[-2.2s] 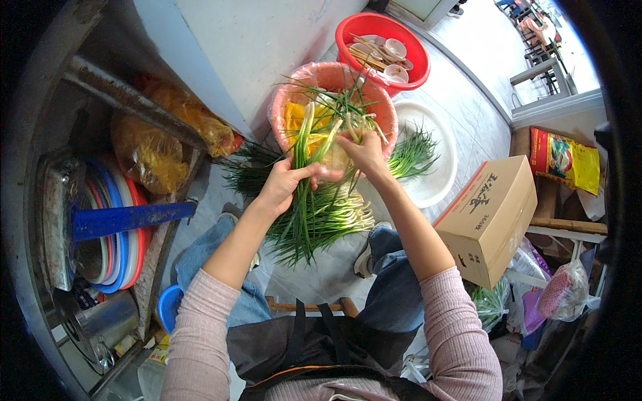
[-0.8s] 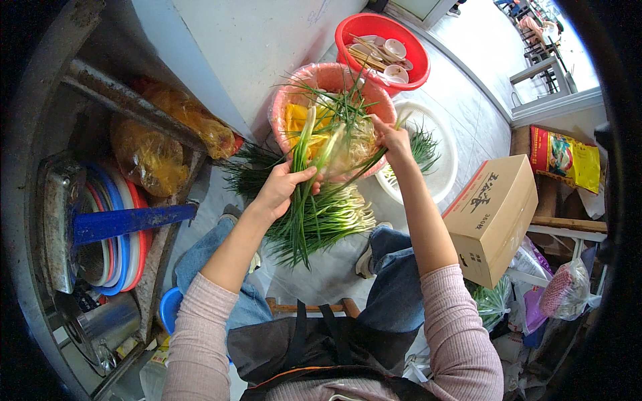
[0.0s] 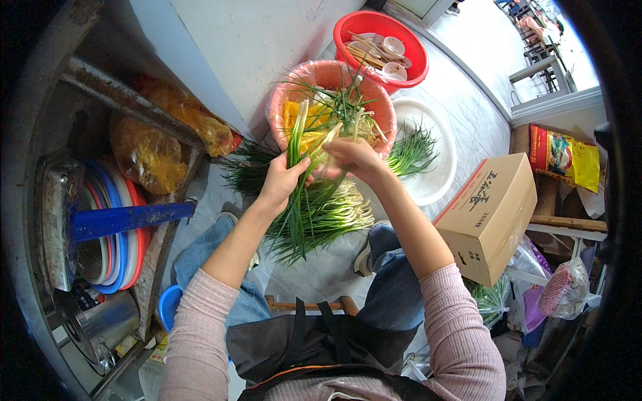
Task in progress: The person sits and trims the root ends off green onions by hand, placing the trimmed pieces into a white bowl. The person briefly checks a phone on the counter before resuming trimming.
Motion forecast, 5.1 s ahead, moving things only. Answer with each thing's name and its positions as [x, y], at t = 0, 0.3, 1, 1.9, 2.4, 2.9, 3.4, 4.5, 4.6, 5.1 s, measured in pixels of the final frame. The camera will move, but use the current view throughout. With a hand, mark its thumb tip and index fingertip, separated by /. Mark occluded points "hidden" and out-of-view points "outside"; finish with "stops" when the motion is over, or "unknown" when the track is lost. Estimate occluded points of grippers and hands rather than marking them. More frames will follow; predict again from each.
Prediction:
few trimmed green onions: [349, 160] [356, 153] [360, 153] [361, 159] [360, 159] [368, 151] [363, 149] [370, 148] [370, 148] [357, 154]
right hand: [329, 144]/[328, 149] [335, 135]/[335, 136] [340, 137]/[339, 128] [340, 144]/[341, 137] [339, 146]/[338, 143] [356, 125]/[357, 122] [342, 134]/[342, 128] [352, 128]/[352, 128] [349, 133]/[351, 133] [342, 127]/[332, 137]

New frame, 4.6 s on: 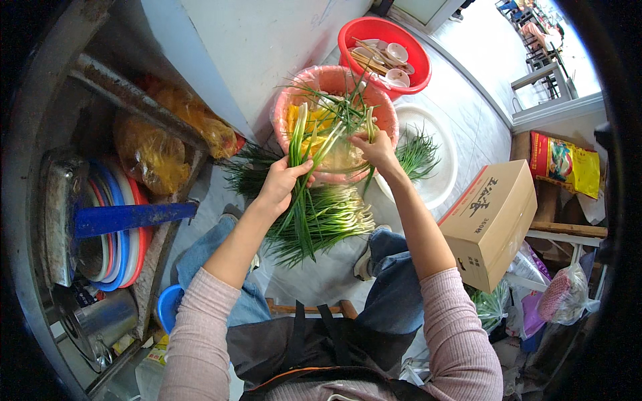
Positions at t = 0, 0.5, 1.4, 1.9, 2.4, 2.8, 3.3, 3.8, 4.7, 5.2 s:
small bunch of green onions: [298, 170] [301, 171] [301, 173] [257, 163] [266, 164] [265, 163] [273, 172] [273, 171] [288, 176] [308, 175]
few trimmed green onions: [372, 153] [360, 158] [352, 162] [388, 153] [383, 157] [378, 159] [486, 142] [409, 154] stops
left hand: [311, 161]/[312, 158] [316, 164]/[318, 158] [317, 162]/[319, 163] [271, 150]/[276, 156] [280, 152]/[284, 158] [278, 148]/[282, 154] [282, 158]/[287, 163] [284, 162]/[287, 167] [305, 161]/[309, 160] [333, 174]/[329, 170]
right hand: [352, 138]/[353, 138] [345, 132]/[335, 142] [335, 144]/[331, 146] [386, 124]/[380, 124] [368, 133]/[372, 128] [368, 133]/[358, 139] [469, 137]/[466, 132] [407, 147]/[405, 137] [384, 131]/[378, 119] [348, 137]/[346, 135]

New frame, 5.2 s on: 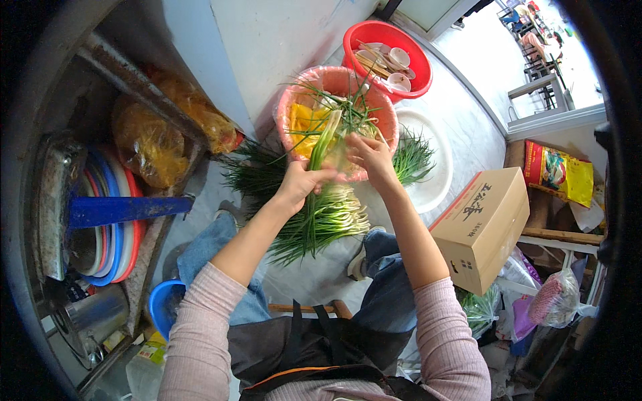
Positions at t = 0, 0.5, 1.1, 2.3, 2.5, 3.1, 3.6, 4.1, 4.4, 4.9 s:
small bunch of green onions: [312, 172] [314, 175] [305, 171] [304, 171] [295, 169] [278, 157] [315, 179] [313, 179] stops
few thin green onion stalks: hidden hidden hidden [392, 147] [404, 143] [404, 139] [359, 145] [354, 150] [363, 145] [385, 154]
left hand: [337, 172]/[333, 169] [336, 178]/[335, 176] [324, 169]/[324, 168] [319, 164]/[320, 166] [310, 157]/[311, 159] [289, 143]/[293, 143] [339, 178]/[337, 169] [336, 174]/[333, 169] [328, 165]/[331, 166] [325, 174]/[326, 176]
right hand: [351, 137]/[349, 135] [353, 139]/[347, 143] [354, 143]/[359, 150] [399, 121]/[393, 123] [413, 114]/[408, 117] [407, 115]/[403, 122] [363, 127]/[355, 133] [352, 131]/[346, 139] [363, 126]/[359, 135] [373, 133]/[374, 135]

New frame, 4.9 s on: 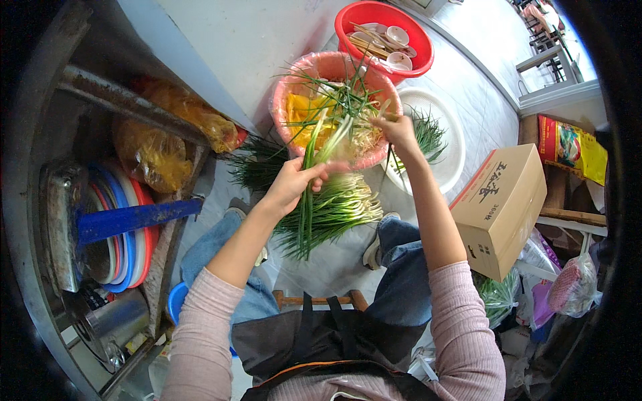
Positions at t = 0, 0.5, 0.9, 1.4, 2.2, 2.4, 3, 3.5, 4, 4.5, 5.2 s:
small bunch of green onions: [308, 170] [315, 169] [317, 168] [322, 163] [310, 170] [308, 171] [318, 165] [325, 165] [312, 166] [304, 169] [310, 165]
few thin green onion stalks: [389, 138] [355, 150] [351, 158] [353, 158] [372, 140] [399, 134] [361, 154] [356, 155] [361, 153] [392, 134] [356, 152]
left hand: [324, 165]/[326, 167] [327, 156]/[334, 156] [333, 157]/[336, 161] [321, 153]/[322, 148] [320, 161]/[322, 152] [320, 164]/[322, 156] [322, 157]/[325, 152] [310, 145]/[311, 141] [317, 148]/[326, 149] [311, 149]/[319, 149] [315, 149]/[320, 150]
right hand: [374, 117]/[376, 120] [349, 119]/[344, 131] [329, 142]/[328, 144] [332, 142]/[333, 145] [360, 117]/[363, 117] [396, 99]/[394, 104] [338, 135]/[336, 137] [332, 140]/[330, 142] [336, 132]/[331, 129] [391, 97]/[388, 98] [333, 135]/[331, 139]

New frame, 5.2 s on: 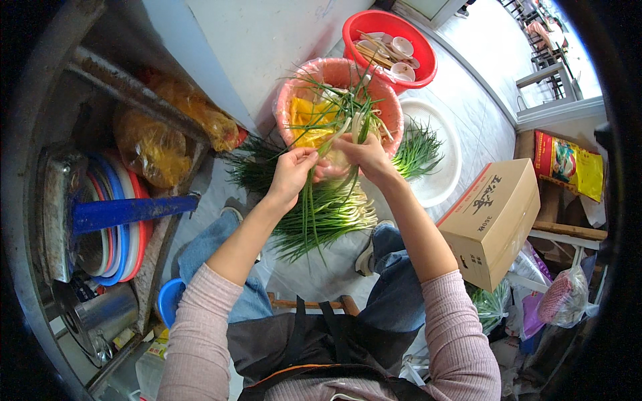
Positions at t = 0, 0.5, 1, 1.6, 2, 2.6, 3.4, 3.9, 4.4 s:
small bunch of green onions: [311, 168] [320, 171] [338, 173] [477, 134] [406, 160] hidden hidden hidden hidden
few thin green onion stalks: [357, 158] [351, 163] [358, 165] [479, 135] [406, 160] hidden hidden hidden hidden
left hand: [317, 152]/[322, 154] [320, 155]/[320, 155] [333, 171]/[337, 166] [326, 214]/[326, 208] [314, 218]/[315, 206] [288, 213]/[290, 195] [289, 222]/[293, 203] [291, 224]/[295, 205] [302, 217]/[302, 200]
right hand: [336, 140]/[334, 144] [333, 140]/[326, 145] [354, 140]/[344, 144] [465, 125]/[464, 123] [387, 172]/[387, 165] [353, 229]/[352, 239] [346, 210]/[348, 218] [347, 215]/[348, 214] [365, 202]/[364, 204]

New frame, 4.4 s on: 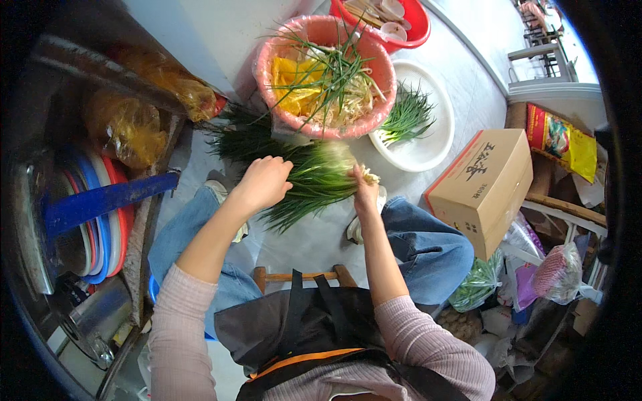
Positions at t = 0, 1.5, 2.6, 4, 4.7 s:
thick bunch of green onions: [326, 187] [468, 168] [377, 145] [370, 114] [238, 161]
single green onion: hidden hidden [334, 109] [408, 120] hidden
left hand: [290, 186]/[289, 166] [324, 162]/[334, 137] [325, 129]/[327, 127] [319, 140]/[316, 132] [318, 139]/[323, 127]
right hand: [356, 166]/[355, 168] [394, 81]/[393, 81] [346, 96]/[341, 101] [404, 125]/[405, 121] [335, 104]/[336, 103]

